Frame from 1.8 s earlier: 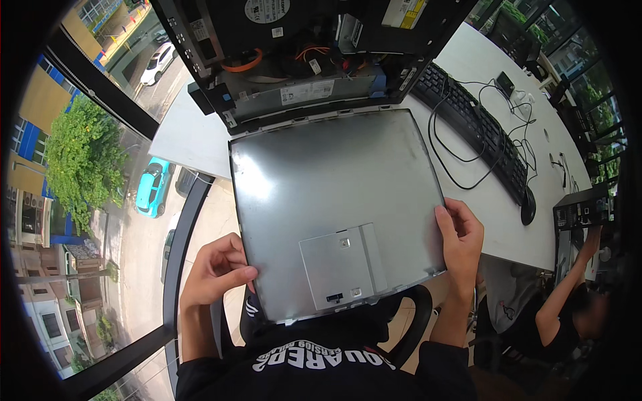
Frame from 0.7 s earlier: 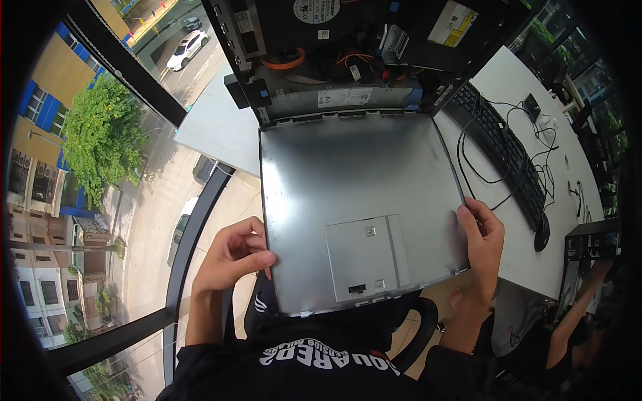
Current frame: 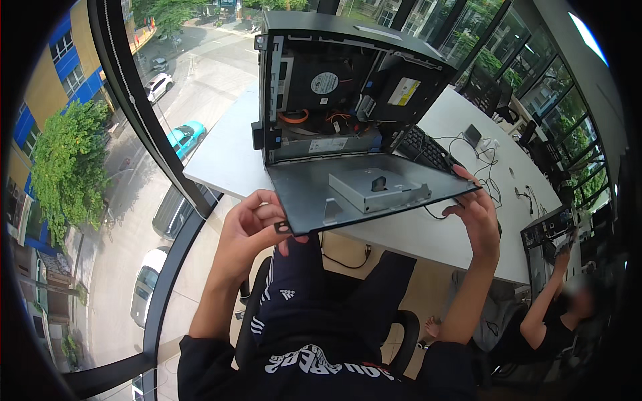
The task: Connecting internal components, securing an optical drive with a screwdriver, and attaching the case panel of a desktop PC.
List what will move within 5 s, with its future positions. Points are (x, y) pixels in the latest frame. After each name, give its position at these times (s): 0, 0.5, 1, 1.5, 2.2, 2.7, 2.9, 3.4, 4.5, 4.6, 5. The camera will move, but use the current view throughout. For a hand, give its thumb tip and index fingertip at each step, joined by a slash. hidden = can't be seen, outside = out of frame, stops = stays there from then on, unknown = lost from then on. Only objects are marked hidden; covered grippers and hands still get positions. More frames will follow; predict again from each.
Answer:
metal PC side panel: (366, 188) (352, 120) (346, 106) (339, 102) (337, 101) (341, 101) (339, 100) (343, 99) (335, 93) (332, 91) (327, 94)
black desktop PC case: (346, 95) (346, 95) (350, 88) (345, 86) (343, 87) (345, 88) (344, 88) (348, 87) (338, 83) (336, 81) (332, 82)
left hand: (285, 228)/(281, 206) (287, 117)/(256, 103) (289, 88)/(254, 55) (277, 84)/(260, 64) (246, 84)/(242, 77) (276, 78)/(251, 72) (283, 80)/(256, 72) (283, 80)/(260, 77) (249, 70)/(223, 65) (243, 71)/(223, 67) (261, 84)/(228, 76)
right hand: (477, 199)/(456, 170) (436, 111)/(436, 114) (426, 92)/(440, 90) (420, 84)/(405, 69) (414, 80)/(393, 77) (420, 82)/(399, 75) (414, 82)/(400, 73) (414, 81)/(403, 74) (410, 83)/(391, 76) (402, 94)/(399, 87) (353, 134)/(390, 123)

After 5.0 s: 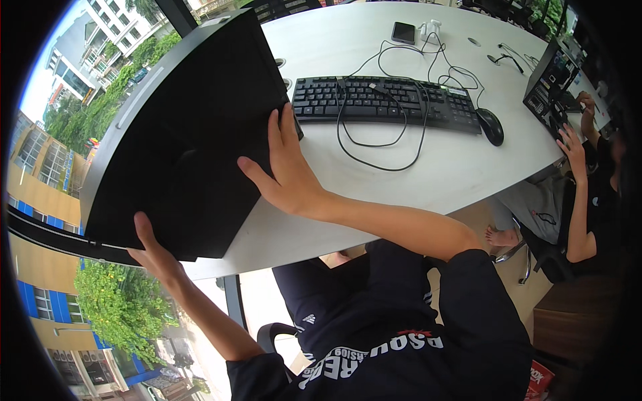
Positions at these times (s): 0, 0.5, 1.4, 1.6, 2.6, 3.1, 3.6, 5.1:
metal PC side panel: (191, 155) (175, 170) hidden hidden hidden hidden hidden hidden
black desktop PC case: (183, 145) (164, 162) (174, 130) (176, 118) (200, 139) (202, 146) (202, 158) (216, 150)
thick black power cord: hidden (261, 77) (266, 71) (270, 72) (307, 182) (271, 177) (287, 165) (286, 165)
left hand: (136, 210)/(128, 206) (164, 237)/(130, 246) (223, 126)/(152, 156) (222, 113)/(153, 141) (154, 148)/(151, 126) (171, 150)/(172, 120) (161, 149)/(167, 119) (171, 142)/(188, 116)
right hand: (241, 168)/(278, 114) (206, 140)/(231, 107) (258, 80)/(269, 61) (272, 83)/(284, 71) (294, 234)/(290, 219) (264, 216)/(259, 208) (257, 200)/(265, 197) (243, 189)/(255, 189)

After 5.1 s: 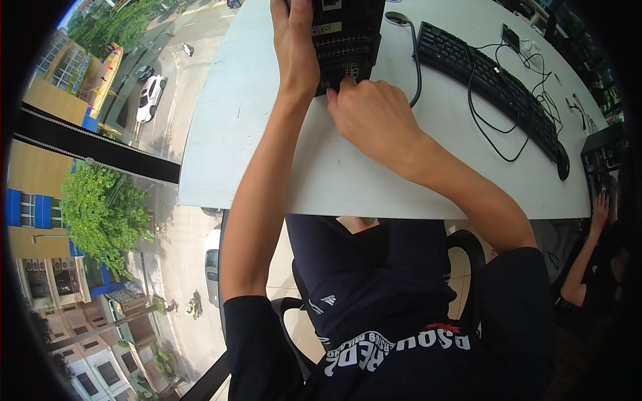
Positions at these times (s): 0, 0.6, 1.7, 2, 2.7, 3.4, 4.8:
black desktop PC case: (343, 38) (328, 18) outside outside outside outside outside
thick black power cord: (415, 98) (407, 68) (383, 105) stops
thin black USB cable: (500, 155) (500, 155) (479, 147) (491, 150) (498, 126) (494, 122) (458, 89)
right hand: (339, 103)/(352, 109) (342, 99)/(360, 95) (469, 60)/(476, 61) (477, 40)/(477, 32) (378, 37)/(353, 23) (339, 15)/outside (295, 6)/outside

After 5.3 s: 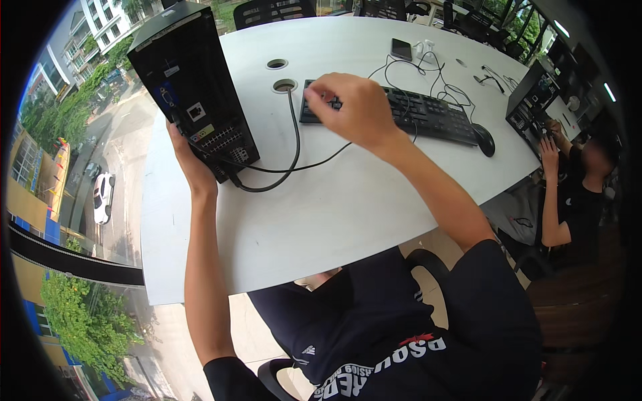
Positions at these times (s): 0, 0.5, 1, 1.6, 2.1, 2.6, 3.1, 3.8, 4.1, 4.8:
black desktop PC case: (193, 98) (189, 102) (200, 105) (203, 91) (204, 88) (201, 93) (201, 89) (207, 96) (207, 88) (203, 90)
thin black USB cable: (414, 130) (394, 153) (351, 154) (199, 141) (182, 155) (236, 169) (200, 155) (249, 166) stops
left hand: (166, 131)/(179, 106) (164, 134)/(175, 109) (169, 128)/(175, 104) (172, 125)/(183, 105) (171, 126)/(185, 104) (175, 127)/(173, 108) (175, 124)/(173, 107) (177, 124)/(175, 101) (177, 120)/(174, 95) (158, 130)/(158, 115)
right hand: (309, 98)/(315, 96) (387, 104)/(391, 97) (332, 123)/(322, 106) (198, 127)/(204, 113) (195, 141)/(195, 120) (185, 124)/(197, 120) (180, 121)/(195, 124) (193, 57)/(219, 36) (122, 14)/outside (150, 45)/(175, 24)

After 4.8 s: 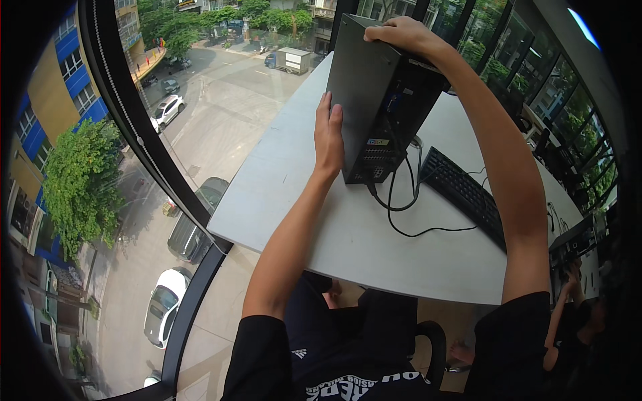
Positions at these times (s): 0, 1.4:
black desktop PC case: (379, 105) (330, 108)
left hand: (337, 105)/(328, 92) (257, 79)/(265, 83)
right hand: (367, 41)/(381, 38) (398, 98)/(395, 44)

